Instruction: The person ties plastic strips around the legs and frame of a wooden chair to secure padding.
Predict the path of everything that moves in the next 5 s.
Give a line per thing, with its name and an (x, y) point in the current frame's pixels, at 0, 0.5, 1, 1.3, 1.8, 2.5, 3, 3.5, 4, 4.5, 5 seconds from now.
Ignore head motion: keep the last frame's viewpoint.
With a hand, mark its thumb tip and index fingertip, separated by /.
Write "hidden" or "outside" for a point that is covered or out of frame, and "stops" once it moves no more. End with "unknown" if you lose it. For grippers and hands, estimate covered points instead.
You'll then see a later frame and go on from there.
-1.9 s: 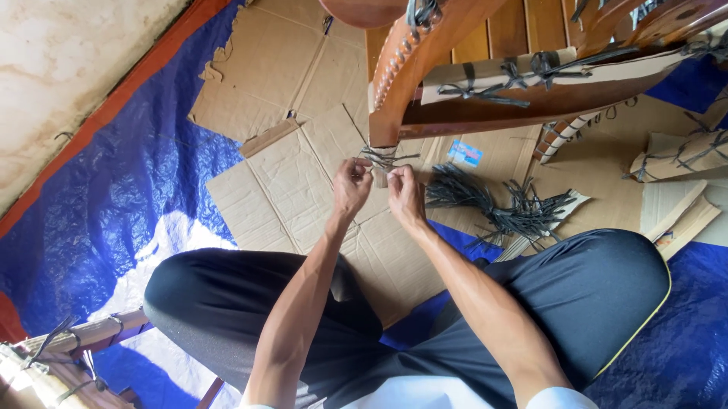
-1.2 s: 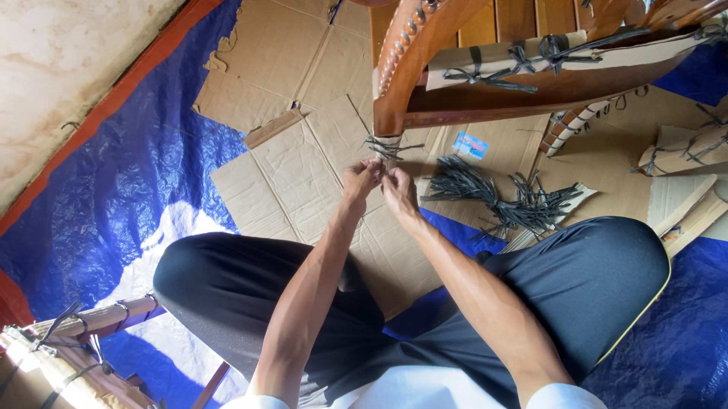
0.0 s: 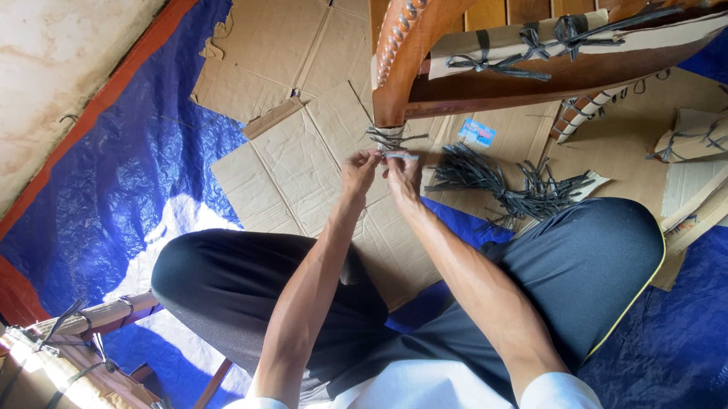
bundle of dark plastic strips: (505, 192) (505, 192) (505, 192) (505, 192) (505, 192) (501, 192) (477, 181) (468, 182) (463, 180) stops
left hand: (378, 152)/(379, 152) (379, 154)/(376, 147) (380, 155)/(377, 153) (368, 145)/(364, 143) (366, 141)/(360, 138) (399, 184)/(400, 180) (423, 175)/(428, 160) (422, 176)/(426, 173) (407, 172)/(409, 162) (413, 178)/(407, 169) (403, 179)/(405, 173)
right hand: (387, 151)/(383, 155) (387, 149)/(381, 153) (388, 149)/(379, 154) (388, 150)/(380, 155) (417, 167)/(417, 165) (482, 197)/(489, 190) (457, 187)/(459, 176) (448, 184)/(446, 177) (446, 183)/(446, 176) (451, 179)/(452, 173) (453, 179)/(455, 173)

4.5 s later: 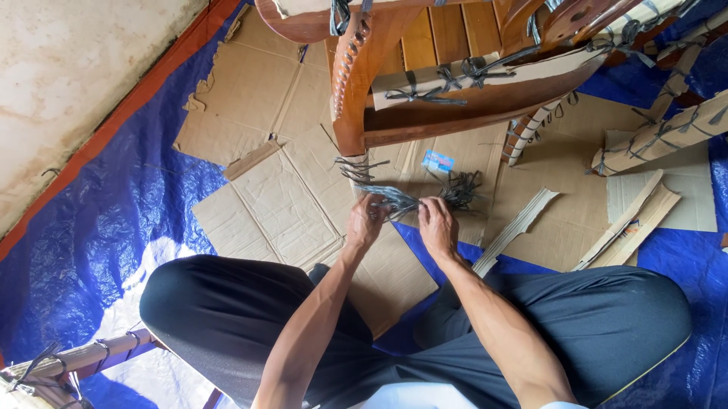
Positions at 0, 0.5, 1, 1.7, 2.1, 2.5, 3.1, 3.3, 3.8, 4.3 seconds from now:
bundle of dark plastic strips: (428, 202) (428, 203) (436, 197) (482, 197) stops
single dark plastic strip: hidden hidden hidden (385, 208) (380, 193) (363, 177) (355, 180) (362, 194) (362, 200) (357, 195)
left hand: (388, 207)/(382, 199) (378, 208)/(379, 203) (365, 196)/(365, 194) (370, 208)/(371, 205) (355, 196)/(352, 189) (344, 173)/(351, 159) (334, 195)/(336, 191) (347, 206)/(349, 202) (357, 211)/(358, 208) (365, 212)/(363, 209)
right hand: (421, 205)/(422, 200) (423, 205)/(425, 199) (432, 200)/(434, 194) (409, 209)/(408, 189) (406, 188)/(403, 195) (383, 171)/(378, 166) (390, 187)/(392, 184) (382, 200)/(379, 195) (374, 201)/(370, 196) (366, 199)/(358, 190)

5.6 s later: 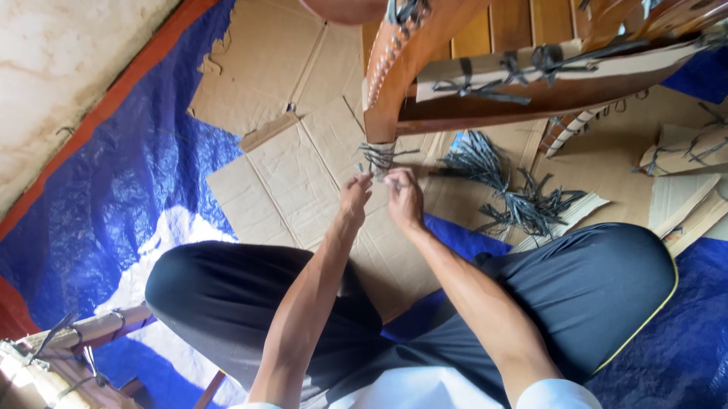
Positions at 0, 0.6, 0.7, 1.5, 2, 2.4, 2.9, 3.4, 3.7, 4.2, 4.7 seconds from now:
left hand: (366, 174)/(370, 174) (356, 165)/(359, 166) (354, 165)/(355, 167) (354, 171)/(359, 172) (379, 177)/(375, 179) (380, 175)/(383, 177) (382, 175)/(384, 180) (378, 174)/(379, 177) (380, 175)/(378, 177) (383, 180)/(381, 173) (384, 181)/(381, 178)
right hand: (385, 180)/(387, 179) (408, 177)/(411, 182) (416, 171)/(419, 172) (394, 179)/(396, 180) (391, 181)/(391, 184) (385, 184)/(382, 187) (385, 178)/(381, 185) (385, 176)/(385, 177) (386, 176)/(388, 176) stops

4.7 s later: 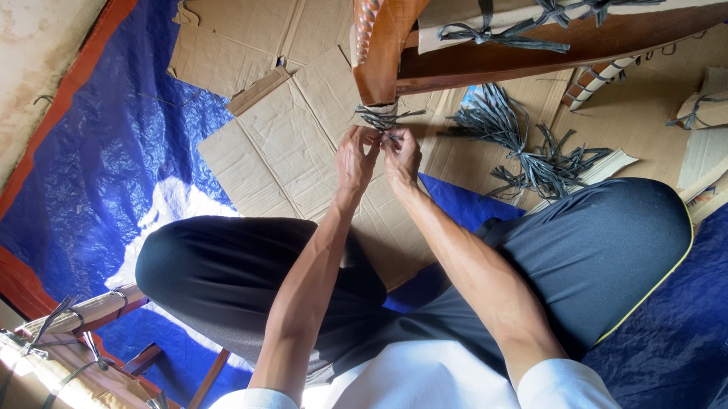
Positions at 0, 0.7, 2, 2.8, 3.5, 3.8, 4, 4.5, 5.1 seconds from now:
bundle of dark plastic strips: (521, 152) (521, 152) (470, 152) (528, 153) stops
left hand: (378, 141)/(375, 138) (361, 131)/(355, 130) (397, 153)/(399, 160) (377, 144)/(375, 148) (359, 137)/(358, 140) (355, 135)/(354, 132) (350, 136)/(352, 136) (358, 166)/(359, 168) (362, 169)/(365, 171)
right hand: (383, 135)/(388, 134) (458, 136)/(472, 126) (450, 157)/(455, 149) (386, 161)/(389, 166) (396, 129)/(391, 125) (403, 121)/(402, 123) (397, 136)/(400, 139) (401, 158)/(405, 151) (383, 179)/(375, 175)

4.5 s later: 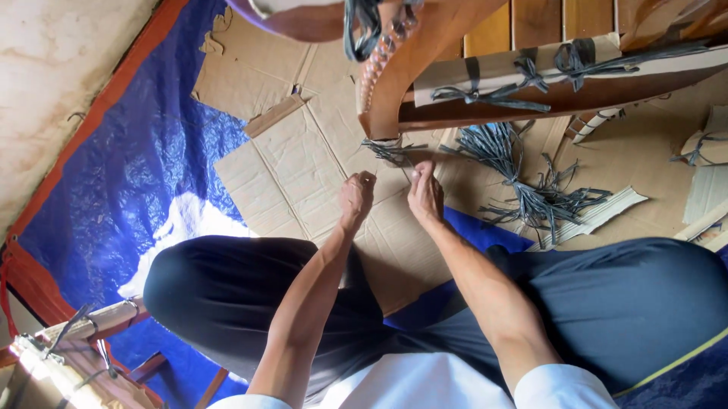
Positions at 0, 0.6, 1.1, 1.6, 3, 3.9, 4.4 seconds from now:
left hand: (373, 178)/(374, 180) (376, 181)/(379, 183) (386, 172)/(392, 179) (379, 173)/(384, 176) (375, 171)/(375, 175) (388, 160)/(388, 171) (382, 166)/(384, 164)
right hand: (414, 172)/(418, 166) (396, 191)/(389, 187) (394, 194)/(385, 188) (397, 215)/(392, 211) (389, 179)/(385, 171) (394, 169)/(396, 166) (392, 170)/(394, 162)

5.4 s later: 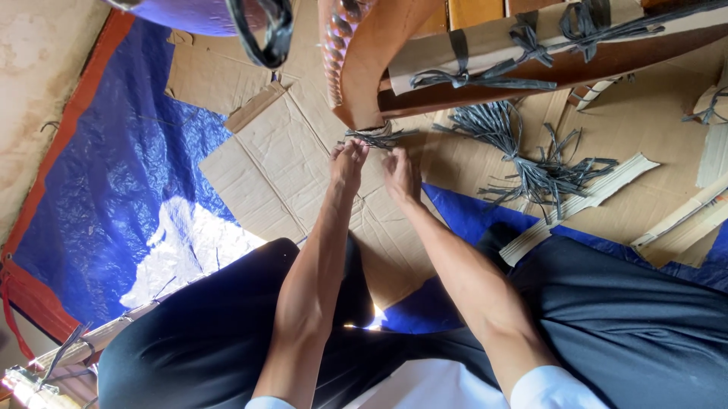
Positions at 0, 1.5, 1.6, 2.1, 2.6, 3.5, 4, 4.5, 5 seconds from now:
bundle of dark plastic strips: (516, 158) (516, 158) (516, 158) (516, 158) (516, 158) (516, 158) (493, 164) (455, 173) (447, 173)
left hand: (350, 142)/(345, 145) (372, 151)/(376, 155) (374, 152)/(375, 157) (370, 157)/(370, 157) (373, 159)/(373, 155) (343, 162)/(342, 158) (375, 157)/(380, 153) (403, 169)/(403, 147) (389, 161)/(390, 159)
right hand: (384, 159)/(394, 152) (374, 164)/(368, 168) (375, 162)/(371, 166) (379, 156)/(377, 157) (381, 152)/(375, 157) (468, 148)/(492, 133) (472, 164)/(478, 154) (444, 173)/(444, 162) (434, 170)/(436, 160)

